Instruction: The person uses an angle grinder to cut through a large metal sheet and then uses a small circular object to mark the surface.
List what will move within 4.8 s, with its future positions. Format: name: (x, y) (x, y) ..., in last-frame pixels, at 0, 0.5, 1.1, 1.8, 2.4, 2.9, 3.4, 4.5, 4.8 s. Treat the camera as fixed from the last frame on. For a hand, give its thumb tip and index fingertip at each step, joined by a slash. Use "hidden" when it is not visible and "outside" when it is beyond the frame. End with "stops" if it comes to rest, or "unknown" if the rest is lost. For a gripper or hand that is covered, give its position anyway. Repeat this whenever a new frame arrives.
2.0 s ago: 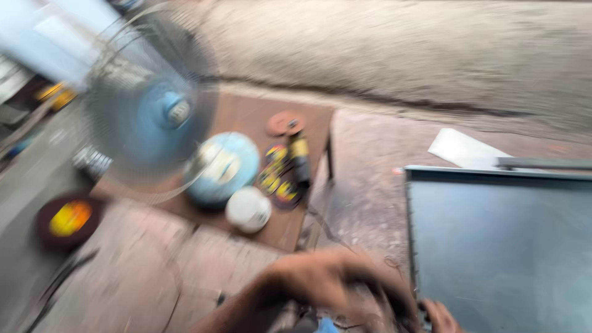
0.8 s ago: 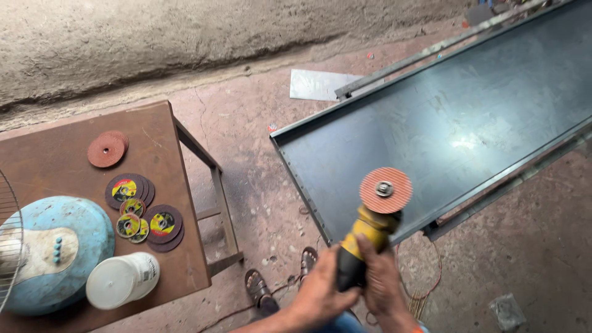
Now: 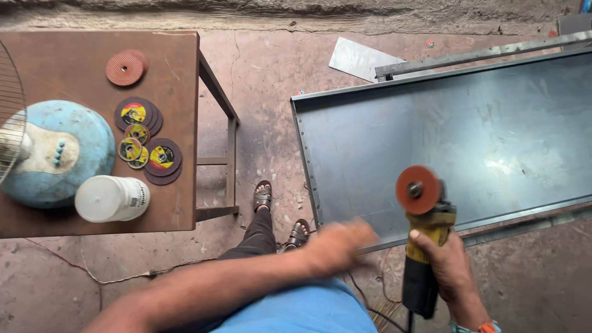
yellow and black angle grinder: (427, 238) (390, 226) (386, 225) stops
left hand: (374, 269)/(371, 243) (320, 182)/(313, 189) stops
right hand: (416, 233)/(420, 224) (382, 234)/(396, 226) (381, 234)/(394, 226) stops

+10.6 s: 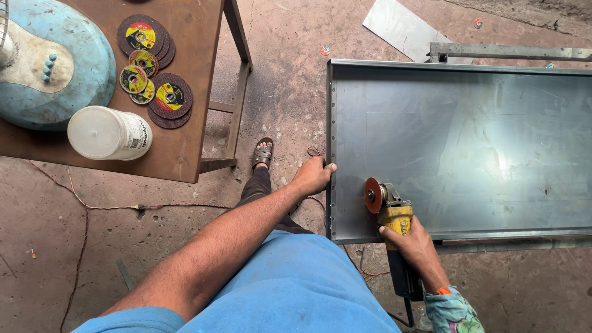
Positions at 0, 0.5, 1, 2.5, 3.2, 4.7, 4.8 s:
yellow and black angle grinder: (397, 228) (398, 230) (399, 228) (396, 219) (396, 217) (396, 205) (396, 206)
right hand: (383, 229)/(398, 221) (383, 231)/(397, 224) (385, 228)/(399, 221) (383, 219)/(396, 213) (383, 217)/(397, 213) (382, 205)/(395, 200) (382, 207)/(395, 201)

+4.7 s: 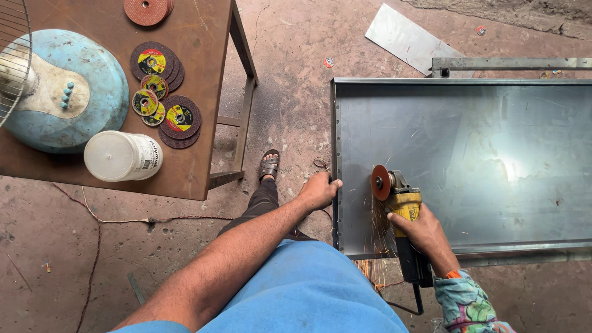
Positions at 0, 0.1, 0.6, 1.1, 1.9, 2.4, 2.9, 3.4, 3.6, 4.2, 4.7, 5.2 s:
yellow and black angle grinder: (405, 215) (405, 216) (404, 212) (405, 211) (405, 204) (404, 201) (403, 201) (403, 194) (404, 192) stops
left hand: (340, 183)/(336, 186) (341, 183)/(336, 187) (340, 185)/(335, 189) (341, 185)/(334, 190) (341, 185)/(332, 191) (340, 186)/(333, 191) (340, 187)/(331, 192) (340, 186)/(333, 192) (340, 187)/(333, 192) (341, 188)/(332, 193) (341, 188)/(331, 194) (337, 191)/(330, 159)
right hand: (391, 216)/(404, 210) (391, 217)/(404, 211) (391, 214)/(403, 207) (391, 213)/(403, 208) (391, 206)/(405, 200) (390, 202)/(403, 197) (390, 202)/(404, 198) (389, 195)/(404, 191) (390, 194)/(406, 190) (390, 194)/(406, 190) stops

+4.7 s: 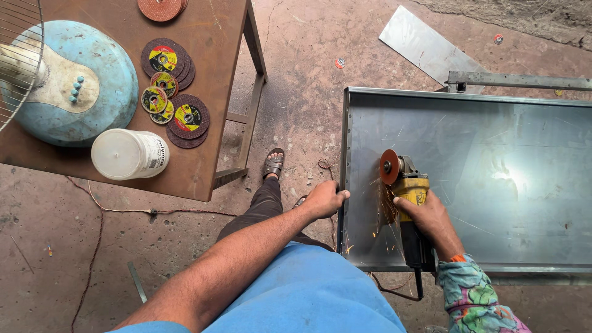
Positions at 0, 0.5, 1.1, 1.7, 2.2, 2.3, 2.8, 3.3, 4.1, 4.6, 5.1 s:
yellow and black angle grinder: (411, 200) (412, 197) (408, 195) (410, 190) (410, 186) (410, 185) (409, 183) (408, 184) hidden hidden hidden
red abrasive disc: (159, 4) (159, 4) (159, 4) (159, 4) (159, 4) (159, 4) (159, 4) (159, 4) (159, 4) outside outside
left hand: (348, 194)/(337, 198) (345, 197)/(339, 164) (346, 194)/(354, 182) (346, 194)/(355, 182) (347, 194)/(354, 182) (345, 195)/(354, 182) (345, 195)/(354, 181) (344, 197)/(354, 182) (323, 165)/(331, 136) (199, 20)/outside (198, 7)/outside
right hand: (398, 201)/(413, 197) (398, 198)/(413, 196) (396, 197)/(410, 193) (396, 190)/(412, 187) (397, 187)/(411, 182) stops

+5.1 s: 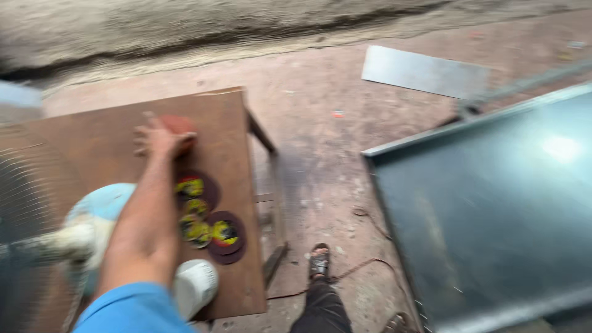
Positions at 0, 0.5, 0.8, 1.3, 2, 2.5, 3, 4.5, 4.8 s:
red abrasive disc: (174, 134) (354, 207) (574, 292) outside outside outside outside outside outside
left hand: (191, 134)/(137, 111) (316, 200)/(266, 172) (453, 273)/(414, 230) (577, 289)/(543, 246) outside/(575, 197) (572, 229)/(542, 190) stops
right hand: (527, 326)/(500, 310) outside outside outside outside outside outside outside outside

